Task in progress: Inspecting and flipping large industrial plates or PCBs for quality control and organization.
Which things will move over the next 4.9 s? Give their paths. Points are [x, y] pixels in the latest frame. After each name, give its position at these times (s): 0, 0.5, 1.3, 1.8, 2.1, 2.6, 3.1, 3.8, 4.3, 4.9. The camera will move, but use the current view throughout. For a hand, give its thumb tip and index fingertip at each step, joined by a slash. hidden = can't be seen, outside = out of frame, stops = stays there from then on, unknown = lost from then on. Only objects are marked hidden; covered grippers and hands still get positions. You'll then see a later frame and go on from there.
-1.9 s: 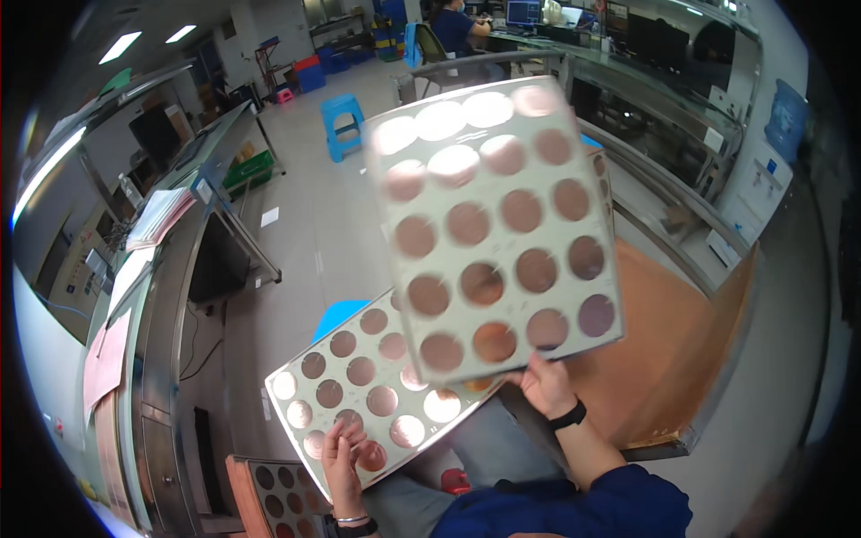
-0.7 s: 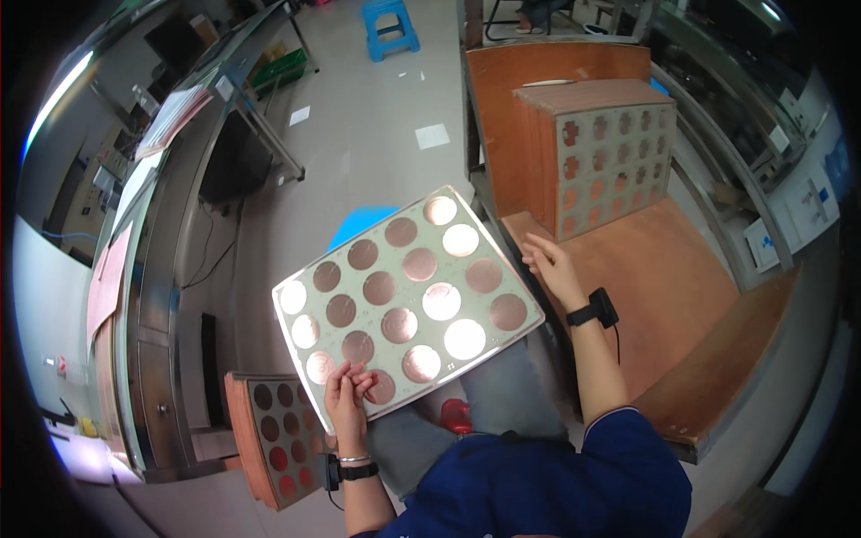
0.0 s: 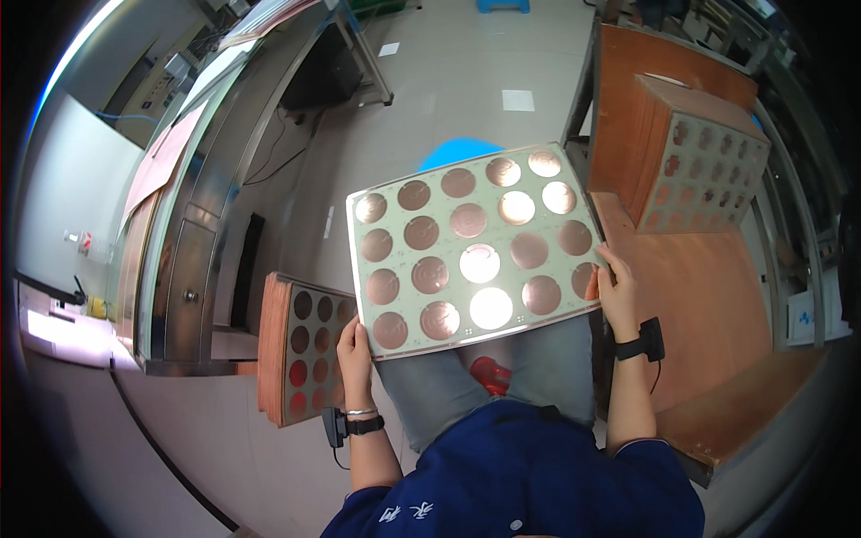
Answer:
green PCB panel with copper circles: [472, 246] [468, 245] [493, 250] [454, 206] [460, 245] [469, 261] [504, 269] [484, 248] [483, 286] [474, 283]
left hand: [358, 326]/[360, 316] [343, 327]/[344, 309] [285, 334]/[317, 296] [422, 324]/[427, 296] [376, 331]/[384, 309] [370, 334]/[377, 313] [357, 330]/[386, 301] [358, 332]/[365, 315] [331, 334]/[342, 330] [321, 339]/[331, 334]
right hand: [605, 270]/[600, 250] [607, 267]/[605, 247] [651, 270]/[635, 259] [609, 289]/[593, 272] [643, 277]/[621, 265] [623, 289]/[606, 279] [636, 257]/[614, 256] [700, 257]/[685, 232] [656, 269]/[641, 262] [650, 278]/[641, 266]

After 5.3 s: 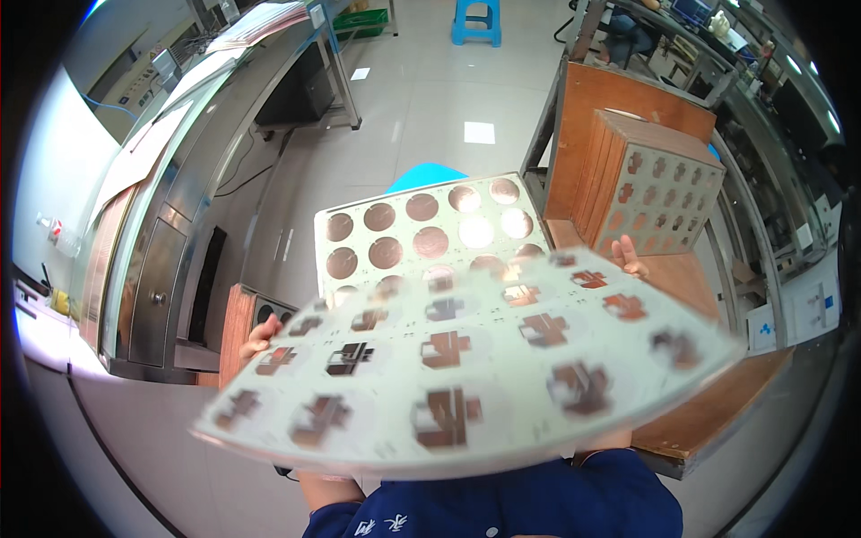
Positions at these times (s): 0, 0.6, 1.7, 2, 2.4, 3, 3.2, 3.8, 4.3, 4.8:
green PCB panel with copper circles: [457, 356] [421, 324] [454, 243] [458, 236] [439, 210] [443, 202] [445, 203] [691, 229] [675, 287] [660, 204]
left hand: [272, 347]/[264, 326] [290, 345]/[303, 321] [368, 349]/[362, 320] [367, 353]/[359, 323] [371, 365]/[362, 326] [376, 357]/[370, 320] [375, 350]/[375, 316] [370, 327]/[379, 309] stops
right hand: [633, 277]/[631, 256] [596, 287]/[569, 281] [559, 349]/[542, 320] [557, 353]/[538, 321] [551, 350]/[531, 317] [548, 353]/[529, 321] [521, 358]/[508, 333] [642, 304]/[648, 287] [622, 285]/[628, 285] [593, 221]/[628, 216]

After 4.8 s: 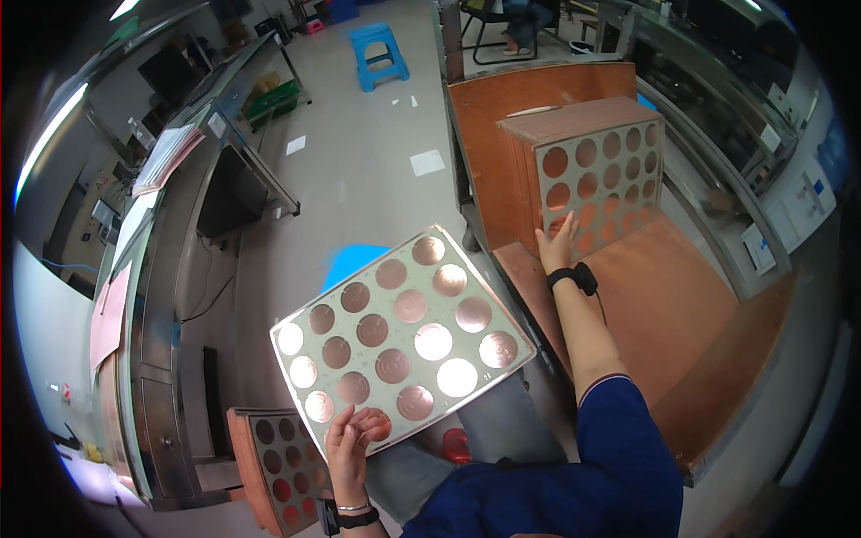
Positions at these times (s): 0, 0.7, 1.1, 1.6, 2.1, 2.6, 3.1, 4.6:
green PCB panel with copper circles: [396, 343] [396, 343] [386, 344] [368, 338] [387, 356] [354, 329] [356, 357] [373, 369]
left hand: [348, 426]/[352, 409] [301, 441]/[295, 432] [318, 444]/[322, 444] [298, 461]/[285, 441] [273, 466]/[274, 441] [359, 441]/[348, 415] [315, 452]/[318, 434] [300, 464]/[300, 450]
right hand: [539, 230]/[573, 209] [519, 285]/[515, 265] [495, 331]/[487, 308] [500, 321]/[494, 298] [538, 303]/[517, 293] [495, 349]/[480, 342] [519, 335]/[505, 320] [568, 286]/[546, 267]

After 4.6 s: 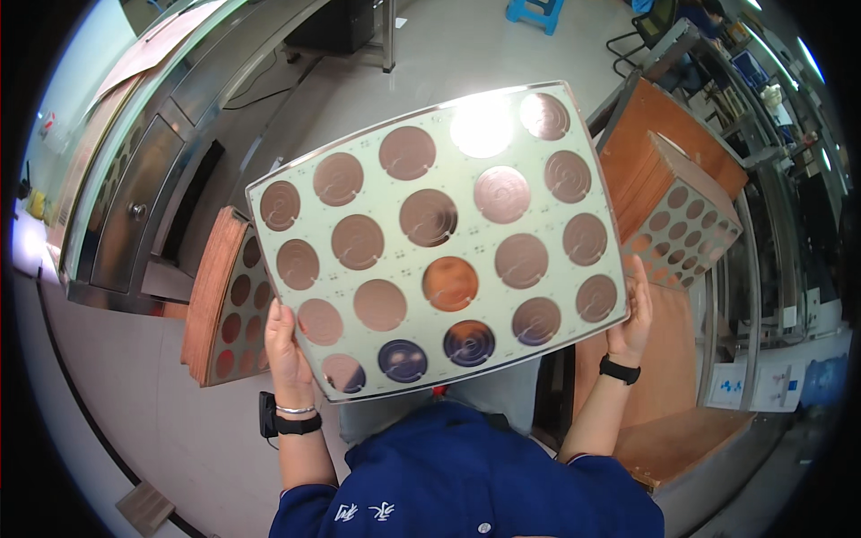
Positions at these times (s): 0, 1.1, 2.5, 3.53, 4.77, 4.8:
green PCB panel with copper circles: [437, 245] [466, 327] [435, 167] [454, 226] [712, 291] [708, 302]
left hand: [287, 307]/[295, 290] [254, 321]/[245, 307] [349, 296]/[349, 262] [330, 293]/[338, 266] [350, 282]/[357, 262] [351, 282]/[358, 263]
right hand: [645, 285]/[633, 261] [627, 272]/[627, 262] [562, 320]/[552, 286] [554, 336]/[538, 301] [665, 311]/[671, 301] [663, 313]/[668, 303]

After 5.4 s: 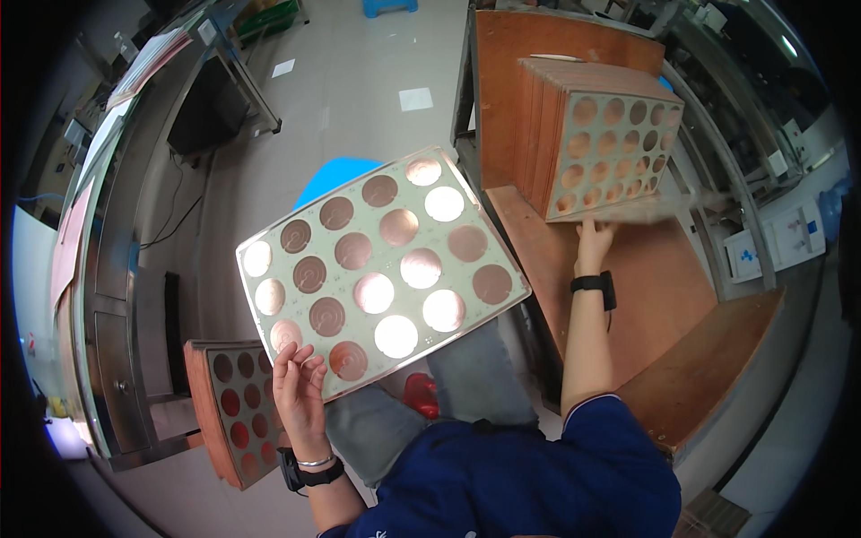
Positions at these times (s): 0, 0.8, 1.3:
green PCB panel with copper circles: [639, 210] [606, 150] [606, 150]
left hand: [287, 364]/[291, 344] [285, 382]/[285, 372] [282, 386]/[282, 372]
right hand: [592, 213]/[606, 207] [496, 261]/[490, 232] [495, 260]/[490, 232]

